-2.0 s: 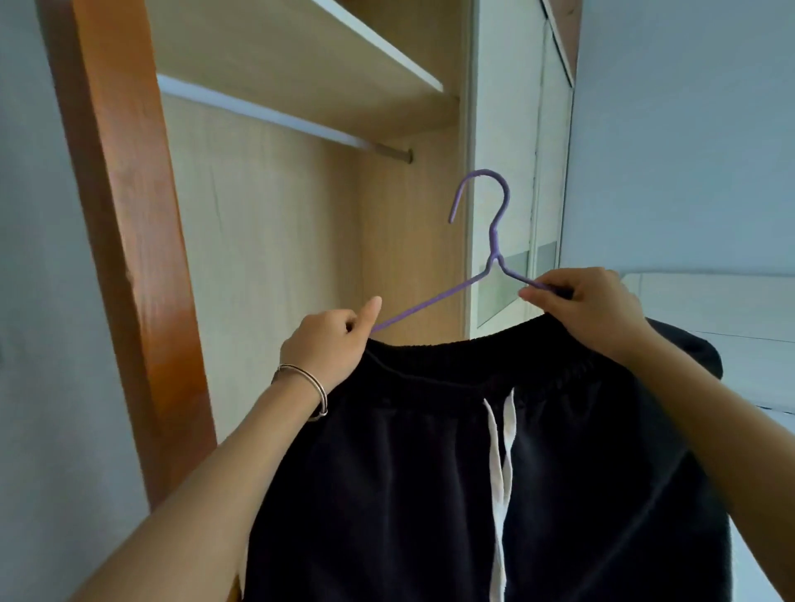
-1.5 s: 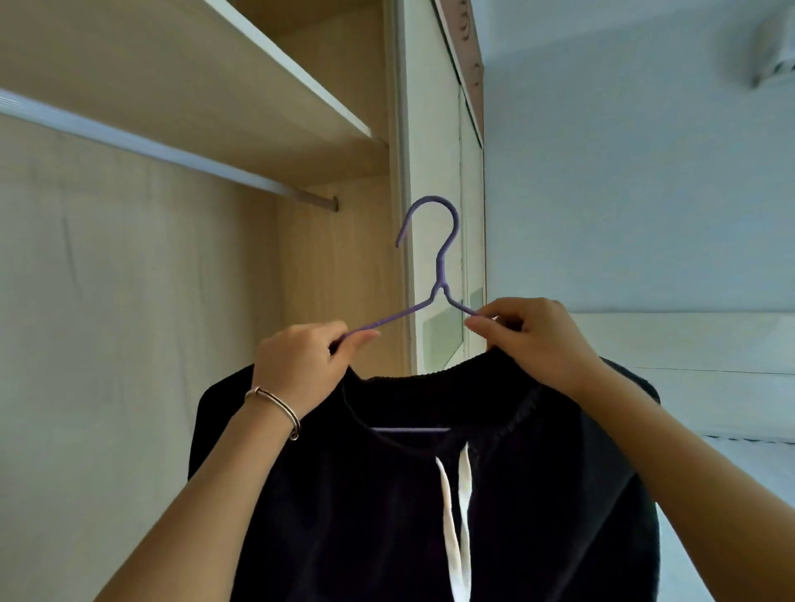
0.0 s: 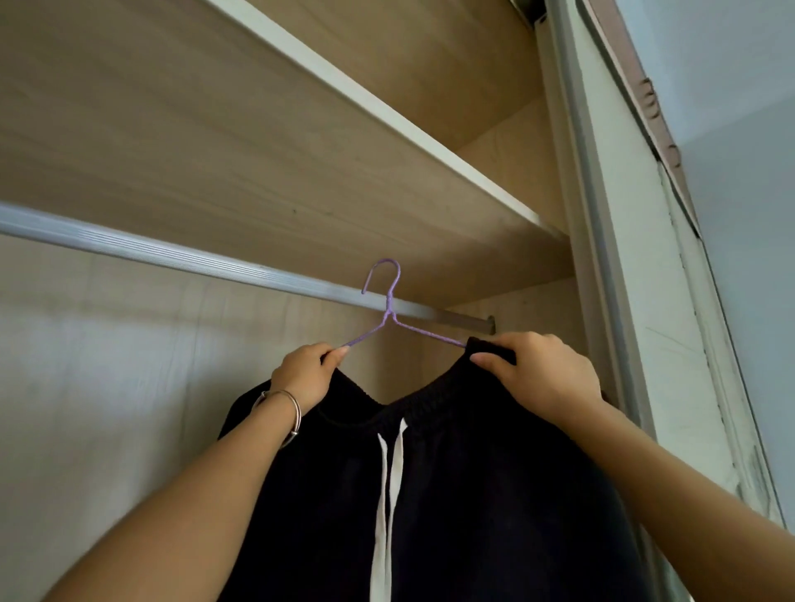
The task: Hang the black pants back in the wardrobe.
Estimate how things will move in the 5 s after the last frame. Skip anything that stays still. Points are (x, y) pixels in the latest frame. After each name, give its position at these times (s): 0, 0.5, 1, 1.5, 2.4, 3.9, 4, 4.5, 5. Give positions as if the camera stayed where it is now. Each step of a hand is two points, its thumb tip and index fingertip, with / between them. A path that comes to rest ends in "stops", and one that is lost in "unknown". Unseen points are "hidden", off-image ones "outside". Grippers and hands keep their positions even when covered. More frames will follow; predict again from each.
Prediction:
black drawstring pants on purple hanger: (429, 490) (382, 452) (379, 534) (417, 540) (401, 583) outside outside hidden hidden
left hand: (343, 343)/(339, 364) (353, 386)/(336, 375) (396, 455)/(348, 424) (404, 442)/(400, 417) outside unknown
right hand: (471, 345)/(477, 348) (425, 348)/(439, 351) (434, 396)/(443, 379) (440, 399)/(433, 384) outside unknown

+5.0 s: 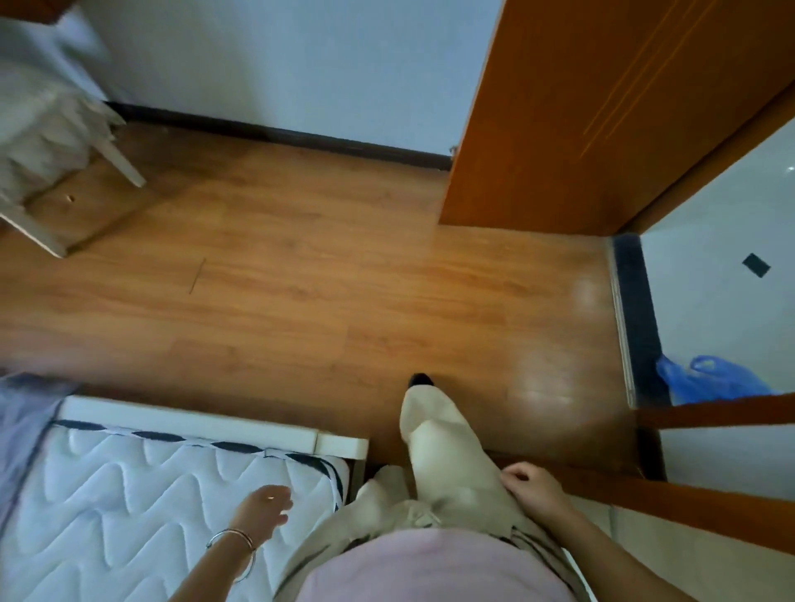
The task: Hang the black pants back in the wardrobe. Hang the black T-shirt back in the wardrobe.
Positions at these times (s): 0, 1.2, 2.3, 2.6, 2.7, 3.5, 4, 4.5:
left hand: (281, 505)/(290, 504) (240, 336)/(250, 343) outside outside outside outside outside outside
right hand: (496, 474)/(494, 480) (321, 185)/(322, 193) outside outside outside outside outside outside

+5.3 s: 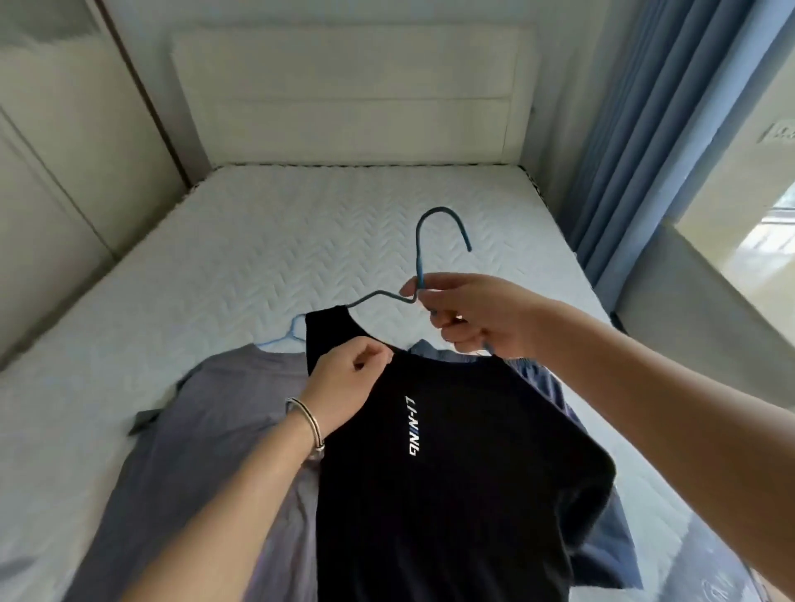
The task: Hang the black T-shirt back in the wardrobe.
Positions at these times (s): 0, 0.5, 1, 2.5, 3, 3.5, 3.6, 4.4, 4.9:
black Li-Ning T-shirt on blue hanger: (453, 490) outside hidden hidden outside outside outside outside outside

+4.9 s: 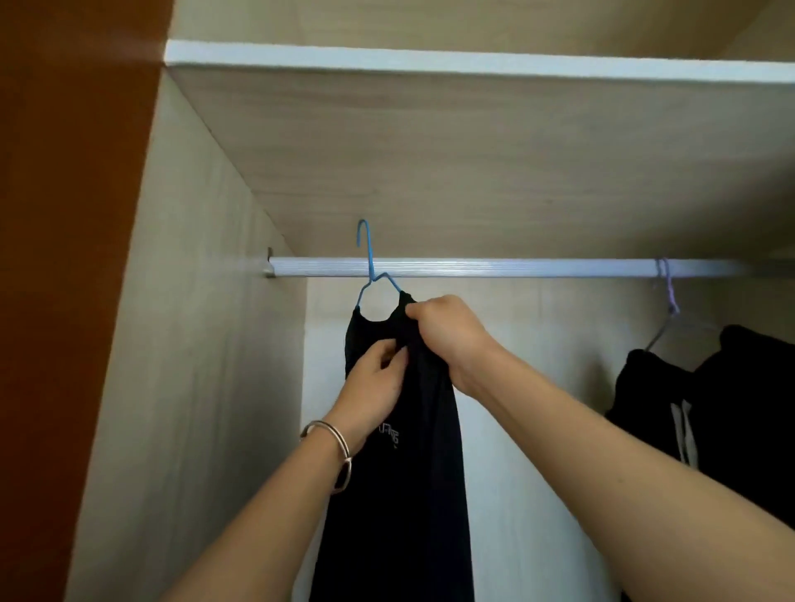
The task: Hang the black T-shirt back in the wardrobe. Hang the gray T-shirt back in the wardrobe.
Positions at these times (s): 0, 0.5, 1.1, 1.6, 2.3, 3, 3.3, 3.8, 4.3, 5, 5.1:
black Li-Ning T-shirt on blue hanger: (397, 484) outside outside hidden hidden hidden hidden hidden hidden hidden hidden
left hand: (408, 340)/(420, 340) (324, 403)/(360, 410) outside unknown
right hand: (412, 321)/(403, 327) (322, 369)/(328, 390) outside unknown

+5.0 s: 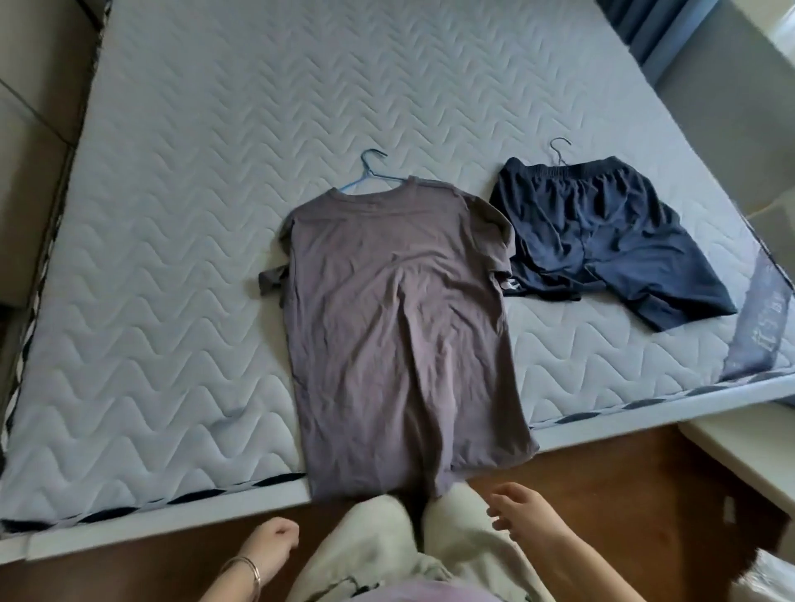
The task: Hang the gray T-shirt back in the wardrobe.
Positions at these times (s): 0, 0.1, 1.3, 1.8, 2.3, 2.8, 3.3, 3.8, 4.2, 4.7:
gray cat-print T-shirt on blue hanger: (400, 329) (400, 329) (391, 271) (396, 278) (350, 207) outside hidden hidden hidden hidden
left hand: (299, 538)/(300, 547) (317, 477)/(317, 481) (357, 276)/(350, 256) (360, 254)/(352, 241) outside unknown
right hand: (496, 504)/(489, 507) (496, 465)/(490, 469) (365, 172)/(371, 175) (377, 143)/(373, 153) outside unknown

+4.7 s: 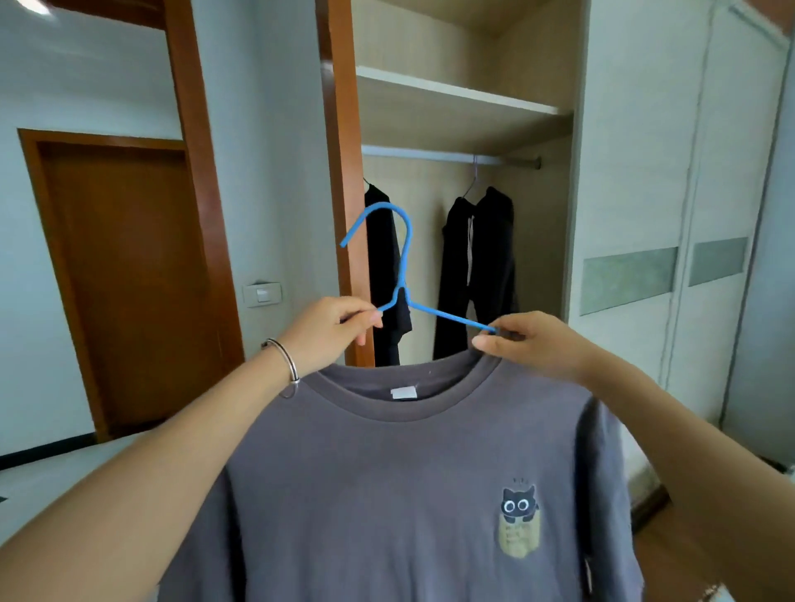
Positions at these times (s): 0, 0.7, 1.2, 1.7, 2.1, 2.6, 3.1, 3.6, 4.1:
gray cat-print T-shirt on blue hanger: (416, 496) (433, 407) (451, 409) (527, 359) (529, 309) (477, 284) (431, 244) (402, 252) (399, 260)
left hand: (379, 308)/(386, 327) (438, 272)/(445, 281) (454, 267)/(456, 293) (522, 272)/(504, 284) (501, 236)/(495, 244) (444, 218)/(438, 210) (422, 212)/(408, 198) (395, 211)/(395, 208) (388, 220)/(398, 229)
right hand: (471, 338)/(476, 347) (515, 271)/(510, 278) (496, 268)/(499, 279) (535, 254)/(542, 264) (563, 242)/(573, 256) (498, 230)/(497, 239) (428, 188)/(428, 197) (386, 199)/(381, 202) (386, 207)/(384, 204)

